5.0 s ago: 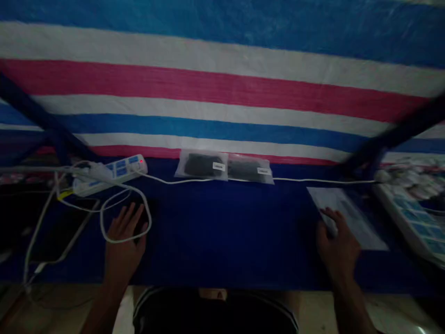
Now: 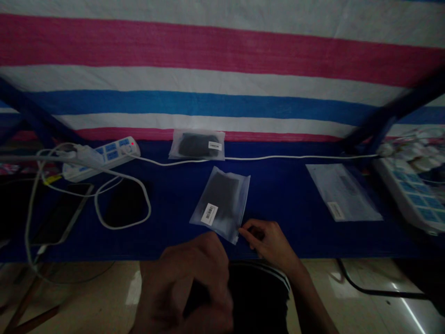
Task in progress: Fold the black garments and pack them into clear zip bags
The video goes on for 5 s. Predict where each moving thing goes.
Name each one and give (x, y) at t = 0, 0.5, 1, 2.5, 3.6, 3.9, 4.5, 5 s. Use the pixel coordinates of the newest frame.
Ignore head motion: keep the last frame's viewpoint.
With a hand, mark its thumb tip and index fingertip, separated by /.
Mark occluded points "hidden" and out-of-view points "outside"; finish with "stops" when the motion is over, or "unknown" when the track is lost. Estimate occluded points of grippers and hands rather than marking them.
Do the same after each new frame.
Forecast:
clear zip bag with barcode label: (222, 202) (220, 200) (219, 193) (209, 217) (214, 218) (215, 219) (195, 217) (212, 214)
folded black garment: (221, 199) (219, 196) (218, 190) (208, 211) (212, 213) (212, 214) (198, 214) (216, 212)
left hand: (226, 274)/(232, 271) (222, 243)/(227, 241) (223, 226)/(222, 227) (190, 256)/(188, 258) (192, 201)/(197, 198) (196, 201)/(196, 202) (179, 205)/(173, 213) (195, 206)/(191, 191)
right hand: (237, 229)/(241, 238) (230, 234)/(230, 238) (221, 227)/(223, 232) (239, 206)/(241, 215) (245, 202)/(241, 208) (245, 202)/(242, 210) (244, 203)/(240, 210) (240, 204)/(235, 207)

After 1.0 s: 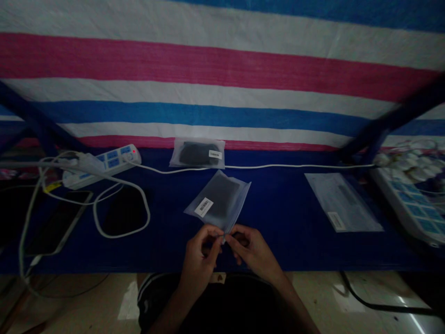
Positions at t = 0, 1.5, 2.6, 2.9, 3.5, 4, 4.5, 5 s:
clear zip bag with barcode label: (219, 202) (209, 227) (215, 228) (215, 228) (196, 227) (212, 224) stops
folded black garment: (218, 199) (208, 220) (212, 223) (213, 223) (198, 224) (216, 221) stops
left hand: (223, 236)/(222, 237) (190, 268)/(187, 270) (192, 210)/(197, 206) (196, 210)/(196, 210) (180, 214)/(173, 222) (195, 214)/(191, 200) (199, 219)/(201, 218) (199, 220)/(201, 218)
right hand: (222, 237)/(223, 243) (239, 216)/(242, 225) (245, 211)/(241, 217) (245, 211)/(242, 220) (244, 212)/(240, 219) (241, 213)/(236, 216) (229, 219)/(229, 216) (225, 221)/(228, 225)

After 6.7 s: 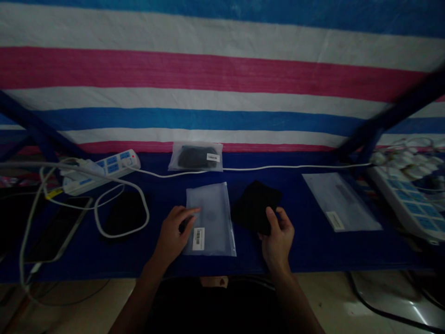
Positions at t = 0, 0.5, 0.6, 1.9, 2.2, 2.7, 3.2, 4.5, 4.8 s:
clear zip bag with barcode label: (210, 220) (216, 220) (218, 220) (231, 223) (231, 223) (231, 223) (236, 221) (253, 244) (313, 208)
folded black garment: (256, 207) (260, 207) (261, 208) (133, 213) stops
left hand: (194, 216)/(200, 210) (205, 229)/(209, 210) (209, 233)/(212, 212) (129, 213)/(120, 207) (130, 210)/(121, 195) (142, 218)/(137, 198) (209, 234)/(209, 218) (221, 243)/(238, 248) (218, 237)/(230, 235)
right hand: (267, 207)/(268, 215) (272, 208)/(277, 215) (273, 208)/(278, 216) (222, 232)/(220, 231) (224, 229)/(223, 229) (251, 221)/(250, 219) (250, 221)/(254, 209) (271, 235)/(262, 229) (346, 208)/(345, 203)

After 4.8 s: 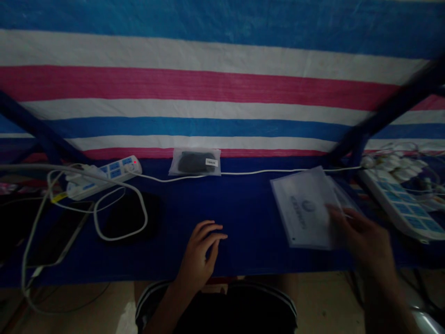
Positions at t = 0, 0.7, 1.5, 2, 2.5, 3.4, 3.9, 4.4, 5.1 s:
clear zip bag with barcode label: (307, 210) (332, 203) (336, 202) stops
clear zip bag with barcode label: (195, 162) (195, 162) (195, 162) (189, 165) (202, 207) (211, 213) (214, 213) (211, 214) (206, 211)
folded black garment: (195, 162) (195, 162) (195, 162) (188, 166) (200, 208) (207, 215) (210, 215) (207, 213) (202, 210)
left hand: (217, 239)/(228, 237) (219, 238)/(228, 239) (219, 236)/(227, 238) (218, 236)/(228, 238) (194, 230)/(197, 221) (204, 232)/(207, 222) (203, 229)/(210, 220) (225, 249)/(233, 235) (223, 240)/(228, 240)
right hand: (338, 208)/(338, 204) (345, 192)/(358, 187) (215, 171)/(214, 167) (214, 172)/(210, 169) (228, 238)/(219, 227) (215, 257)/(206, 265) (212, 259)/(204, 265) (247, 229)/(241, 229) (236, 230)/(233, 235)

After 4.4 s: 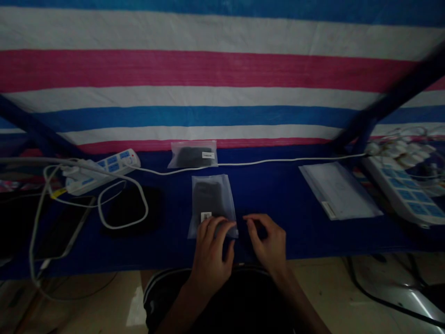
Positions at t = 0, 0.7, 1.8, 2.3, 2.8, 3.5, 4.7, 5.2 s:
clear zip bag with barcode label: (212, 205) (207, 202) (211, 207) (214, 215) (215, 231) (217, 239) (217, 222) (222, 226)
folded black garment: (208, 204) (203, 202) (207, 205) (211, 212) (210, 229) (212, 235) (213, 220) (219, 224)
left hand: (227, 239)/(235, 225) (225, 230)/(229, 230) (230, 237)/(232, 238) (232, 246)/(234, 251) (222, 273)/(226, 281) (213, 284)/(218, 292) (194, 209)/(196, 204) (201, 211)/(200, 213)
right hand: (248, 219)/(243, 220) (237, 220)/(235, 225) (232, 224)/(236, 235) (235, 221)/(238, 231) (239, 214)/(239, 225) (251, 205)/(248, 217) (238, 213)/(236, 212) (238, 213)/(236, 214)

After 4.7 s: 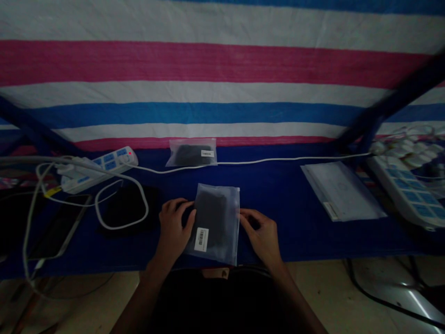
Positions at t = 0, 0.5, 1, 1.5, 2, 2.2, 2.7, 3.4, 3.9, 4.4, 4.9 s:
clear zip bag with barcode label: (215, 223) (221, 227) (220, 229) (220, 230) (219, 229) (219, 229) (220, 230) (221, 230) (213, 226) (210, 223) (208, 222)
folded black garment: (211, 220) (217, 224) (217, 226) (219, 228) (219, 228) (219, 228) (220, 228) (222, 228) (225, 224) (230, 220) (237, 210)
left hand: (192, 209)/(194, 204) (199, 211)/(198, 213) (198, 212)/(198, 216) (199, 215)/(199, 218) (197, 216)/(199, 217) (198, 216)/(199, 216) (199, 217)/(201, 218) (199, 217)/(200, 218) (189, 213)/(191, 216) (187, 212)/(188, 216) (183, 211)/(184, 215)
right hand: (237, 214)/(235, 212) (237, 214)/(235, 214) (235, 213)/(234, 209) (232, 216)/(233, 207) (232, 216)/(232, 206) (232, 215)/(232, 210) (231, 217)/(233, 206) (233, 218)/(232, 210) (237, 213)/(240, 202) (244, 210)/(246, 197) (251, 207)/(255, 195)

